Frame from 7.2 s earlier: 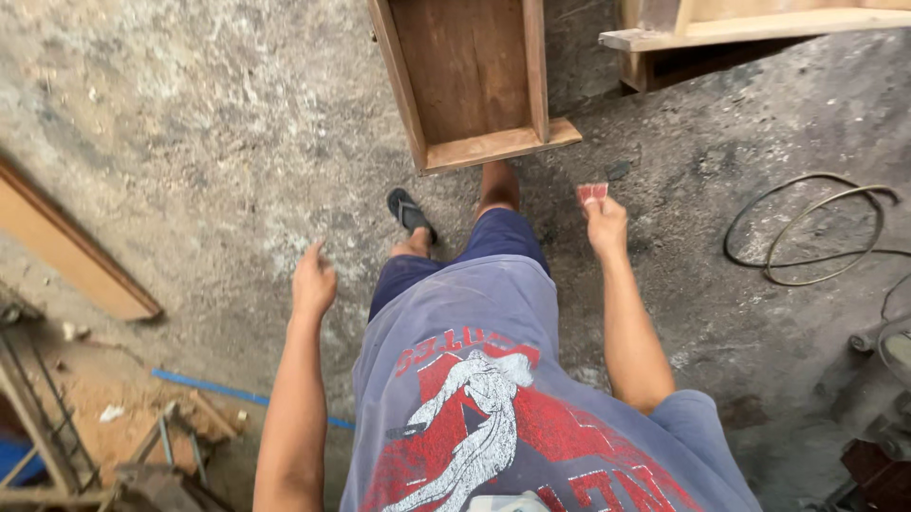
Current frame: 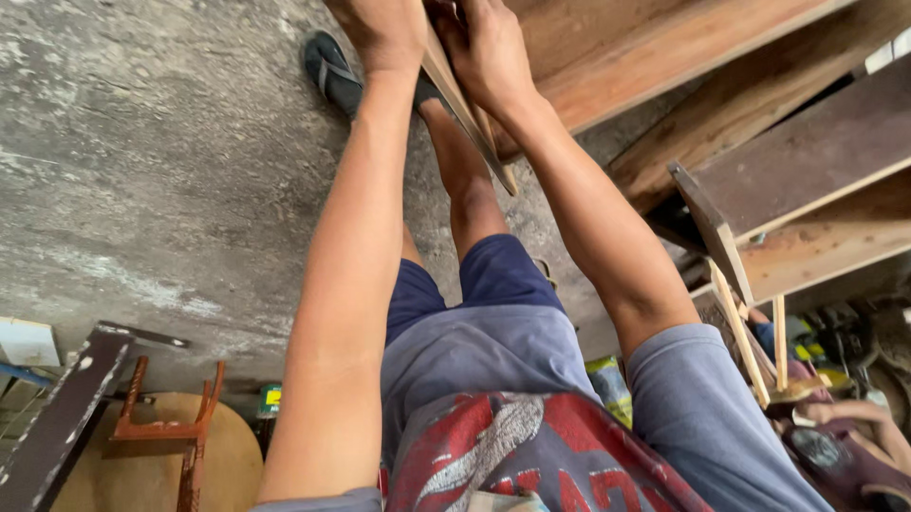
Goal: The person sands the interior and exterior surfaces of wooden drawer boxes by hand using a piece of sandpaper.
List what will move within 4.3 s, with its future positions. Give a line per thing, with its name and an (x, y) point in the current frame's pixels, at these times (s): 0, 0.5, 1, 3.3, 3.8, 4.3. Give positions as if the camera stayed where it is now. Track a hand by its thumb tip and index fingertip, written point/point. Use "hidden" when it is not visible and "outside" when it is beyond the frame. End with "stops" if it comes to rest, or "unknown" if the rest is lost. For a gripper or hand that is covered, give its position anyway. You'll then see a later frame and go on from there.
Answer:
brown wooden drawer box: hidden hidden (584, 25) (572, 93) (575, 96) (580, 87)
right hand: (455, 29)/(454, 13) (477, 31)/(472, 15) (512, 44)/(509, 26) unknown

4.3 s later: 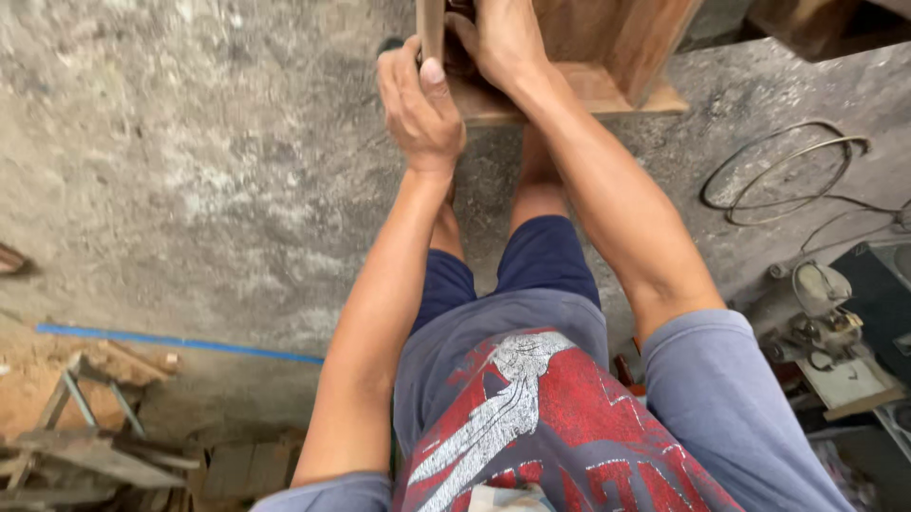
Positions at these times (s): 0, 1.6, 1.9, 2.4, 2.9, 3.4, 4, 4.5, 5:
brown wooden drawer box: (562, 40) outside outside outside outside outside outside outside outside
left hand: (433, 66)/(418, 40) outside outside outside outside outside outside outside outside
right hand: (459, 10)/outside outside outside outside unknown

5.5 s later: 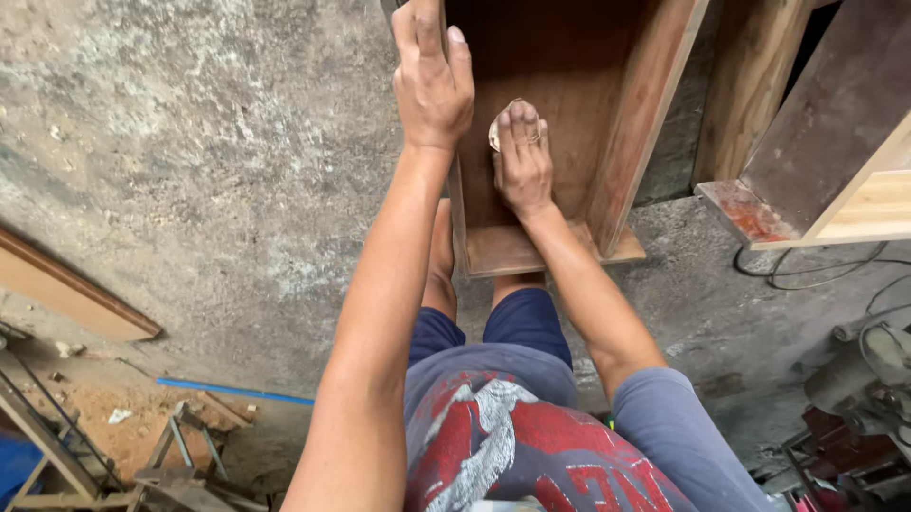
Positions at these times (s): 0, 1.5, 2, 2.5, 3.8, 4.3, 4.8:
brown wooden drawer box: (548, 125) (548, 131) (548, 146) (564, 170) hidden hidden (560, 202)
folded piece of sandpaper: (508, 128) hidden hidden (490, 78) (491, 187) hidden hidden
left hand: (453, 32)/outside (465, 27)/(462, 41) (447, 50)/(439, 36) (455, 67)/(445, 41) unknown
right hand: (505, 129)/(509, 103) (500, 110)/(495, 80) (545, 94)/(555, 69) (489, 94)/(475, 72) (488, 213)/(485, 176) (487, 149)/(493, 126) unknown

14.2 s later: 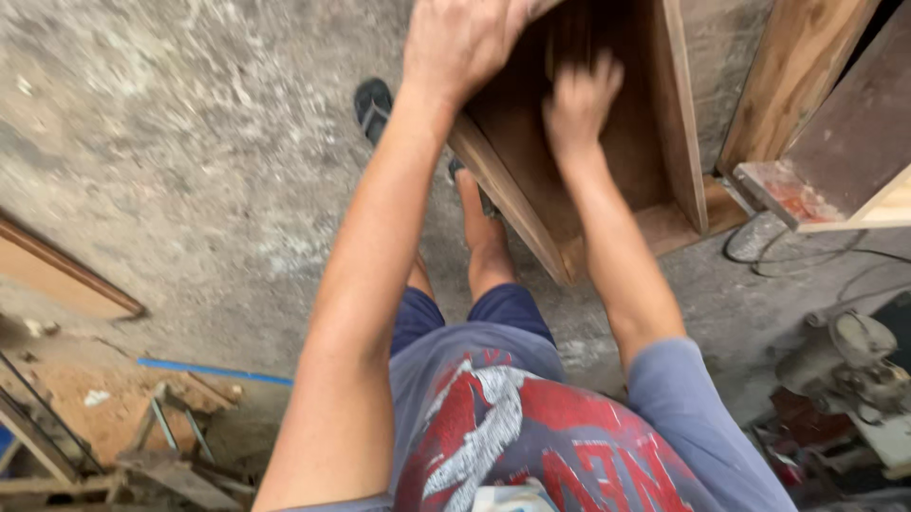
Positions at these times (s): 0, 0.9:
brown wooden drawer box: (587, 128) (608, 127)
folded piece of sandpaper: (572, 57) (595, 56)
left hand: outside/(510, 8) (538, 4)/outside
right hand: (564, 92)/(560, 63) (577, 85)/(583, 65)

